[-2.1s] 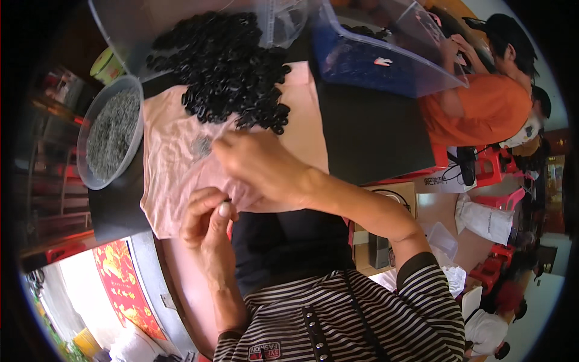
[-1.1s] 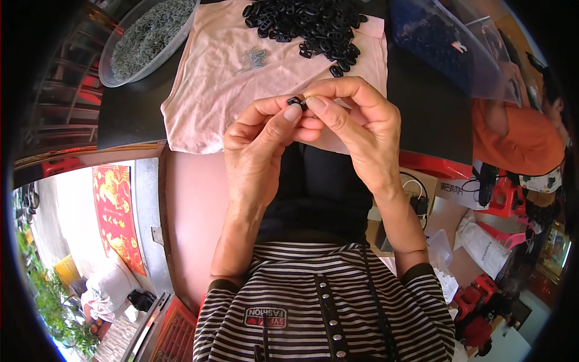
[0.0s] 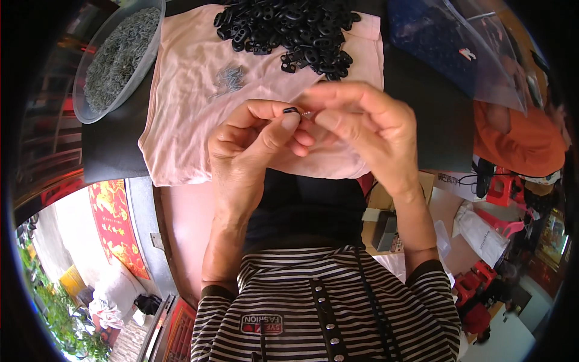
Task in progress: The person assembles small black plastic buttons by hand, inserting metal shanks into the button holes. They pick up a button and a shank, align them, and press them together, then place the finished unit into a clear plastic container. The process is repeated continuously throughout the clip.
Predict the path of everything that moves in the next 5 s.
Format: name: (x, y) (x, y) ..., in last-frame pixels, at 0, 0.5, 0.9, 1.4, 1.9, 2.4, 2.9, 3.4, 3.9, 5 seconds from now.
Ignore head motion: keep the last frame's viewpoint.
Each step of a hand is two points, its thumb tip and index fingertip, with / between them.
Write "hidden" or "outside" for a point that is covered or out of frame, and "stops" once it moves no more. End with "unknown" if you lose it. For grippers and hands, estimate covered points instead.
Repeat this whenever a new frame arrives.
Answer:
black plastic button insert: (290, 111) (288, 111) (289, 110) (283, 100) (291, 119) (306, 120) (307, 121) (310, 121) (312, 125) (330, 141)
small metal spring shank: (306, 113) (302, 112) (303, 111) (296, 100) (305, 116) (320, 121) hidden hidden hidden hidden
black oval button shell: hidden hidden (311, 60) (314, 82) (327, 97) (334, 119) (326, 119) (322, 121) (318, 121) (333, 139)
left hand: (286, 116)/(293, 115) (286, 115)/(290, 113) (287, 115)/(291, 111) (277, 106)/(285, 101) (284, 123)/(291, 118) (303, 129)/(305, 119) (305, 131)/(304, 120) (304, 130)/(312, 118) (300, 134)/(311, 126) (315, 155)/(312, 126)
right hand: (325, 110)/(320, 95) (317, 65)/(331, 55) (318, 68)/(326, 64) (328, 82)/(312, 65) (341, 107)/(334, 87) (347, 127)/(336, 102) (341, 126)/(329, 101) (342, 131)/(332, 113) (333, 131)/(328, 113) (334, 157)/(341, 124)

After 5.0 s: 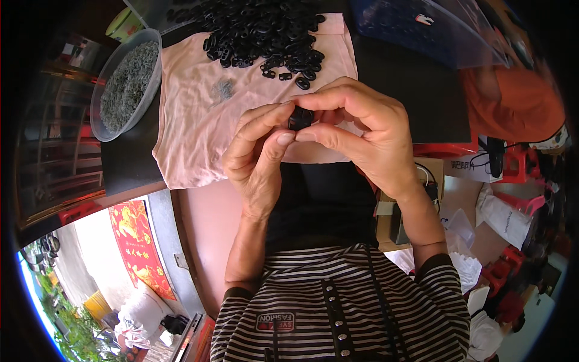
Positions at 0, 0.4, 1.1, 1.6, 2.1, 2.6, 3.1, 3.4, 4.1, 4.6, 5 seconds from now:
black plastic button insert: (299, 119) (309, 143) hidden hidden hidden hidden hidden hidden hidden hidden hidden
black oval button shell: (301, 117) (311, 142) hidden hidden hidden hidden hidden hidden hidden hidden hidden
black plastic button insert: hidden hidden hidden (292, 89) (285, 111) (278, 108) (257, 96) (261, 99) (275, 102) stops
small metal spring shank: hidden hidden hidden hidden hidden hidden (260, 88) (267, 88) (282, 100) (281, 100) (276, 100)
left hand: (290, 134)/(281, 109) (302, 153)/(298, 139) (280, 83)/(279, 73) (284, 103)/(279, 87) (282, 121)/(278, 107) (277, 115)/(273, 99) (258, 104)/(255, 88) (260, 105)/(261, 92) (267, 109)/(277, 99) stops
right hand: (307, 132)/(303, 102) (314, 157)/(315, 133) outside outside (233, 74)/(228, 72) (229, 73)/(231, 66) (272, 91)/(274, 78) (279, 92)/(281, 81) (292, 105)/(299, 96) (293, 103)/(293, 98) (287, 103)/(286, 98)

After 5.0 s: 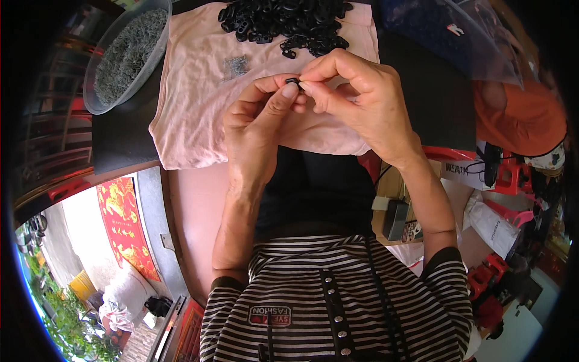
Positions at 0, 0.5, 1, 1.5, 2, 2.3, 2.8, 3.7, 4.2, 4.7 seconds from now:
black plastic button insert: (292, 82) (291, 79) (290, 81) (267, 75) (265, 74) (266, 75) (272, 74) (326, 90) (326, 92) (319, 91)
small metal spring shank: (300, 82) (300, 78) (297, 80) hidden hidden hidden hidden (337, 88) (337, 88) hidden
black oval button shell: hidden hidden hidden (325, 68) (325, 69) (324, 67) (345, 79) (345, 81) (347, 76) (341, 73)
left hand: (288, 88)/(294, 80) (283, 88)/(291, 78) (284, 88)/(291, 79) (256, 82)/(264, 73) (254, 81)/(261, 72) (258, 81)/(265, 73) (264, 80)/(271, 72) (318, 97)/(321, 89) (318, 96)/(321, 90) (314, 96)/(315, 90)
right hand: (311, 87)/(312, 82) (309, 82)/(308, 73) (311, 83)/(305, 75) (346, 70)/(348, 62) (334, 77)/(329, 65) (332, 73)/(327, 62) (353, 83)/(353, 70) (360, 90)/(358, 74) (359, 90)/(358, 71) (360, 83)/(352, 68)

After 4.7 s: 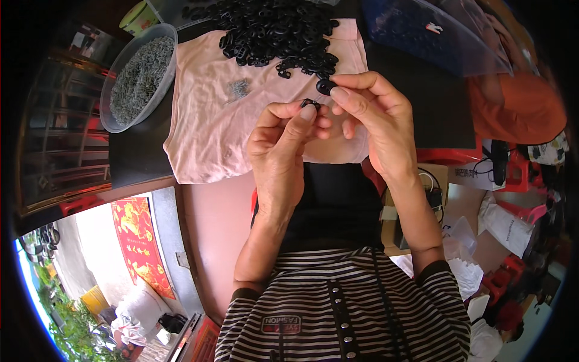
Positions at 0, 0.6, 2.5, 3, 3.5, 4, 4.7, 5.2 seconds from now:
black plastic button insert: (309, 105) (303, 105) (297, 110) (300, 115) (304, 107) (299, 110) (312, 110) (318, 108)
black oval button shell: (326, 87) (319, 88) (308, 106) (309, 110) (308, 104) (301, 108) (314, 107) (320, 104)
left hand: (305, 110)/(306, 105) (299, 110)/(301, 108) (293, 119)/(294, 109) (295, 124)/(295, 112) (299, 116)/(303, 108) (282, 117)/(293, 116) (307, 126)/(301, 94) (309, 120)/(308, 96)
right hand: (344, 93)/(336, 81) (339, 94)/(328, 82) (325, 106)/(316, 95) (323, 113)/(321, 105) (322, 113)/(315, 94) (313, 125)/(302, 93) (322, 123)/(319, 95) (327, 121)/(324, 97)

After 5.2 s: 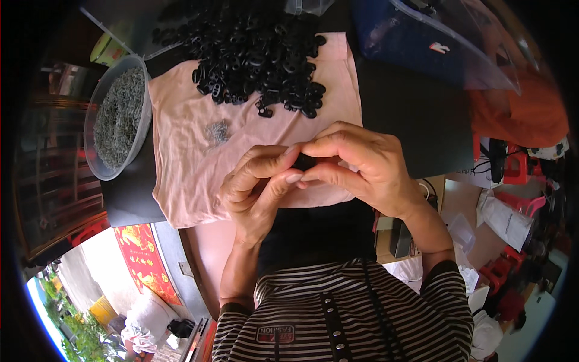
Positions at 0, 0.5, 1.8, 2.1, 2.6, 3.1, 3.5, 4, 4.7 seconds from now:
left hand: (295, 175)/(293, 151) (233, 148)/(241, 139) (236, 162)/(243, 166) (247, 166)/(253, 168) (227, 159)/(236, 155) (228, 138)/(238, 136) (240, 145)/(248, 140) (306, 189)/(306, 173) (314, 183)/(318, 163)
right hand: (314, 175)/(310, 153) (477, 23)/(479, 9) (466, 20)/(466, 4) (476, 23)/(471, 10) (466, 15)/(461, 2) (457, 4)/outside (451, 42)/(456, 28) (331, 100)/(328, 83) (314, 89)/(318, 77)

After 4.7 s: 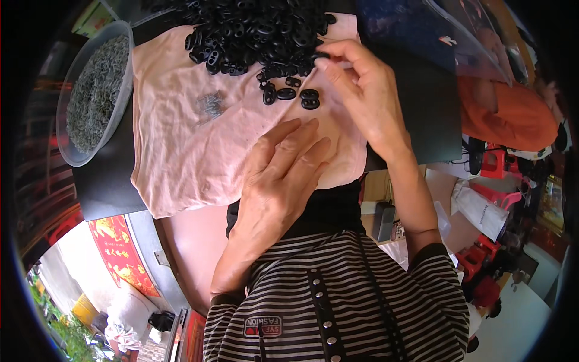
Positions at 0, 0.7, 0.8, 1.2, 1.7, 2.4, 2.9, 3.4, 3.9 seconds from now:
black plastic button insert: (321, 55) (306, 77) (307, 80) (281, 122) (295, 105) (264, 148) (293, 161) (239, 139) (261, 134)
small metal spring shank: hidden hidden hidden hidden hidden hidden hidden (244, 118) (270, 133)
left hand: (313, 166)/(322, 145) (309, 164)/(318, 146) (304, 160)/(308, 143) (272, 138)/(264, 117) (268, 130)/(259, 109) (271, 157)/(266, 145) (284, 169)/(286, 155) (237, 149)/(246, 132) (251, 143)/(266, 128)
right hand: (322, 67)/(326, 56) (320, 84)/(317, 72) (319, 90)/(315, 79) (299, 122)/(291, 115) (308, 109)/(300, 104) (276, 112)/(272, 105) (204, 121)/(210, 111) (254, 111)/(249, 103) (287, 127)/(275, 119)

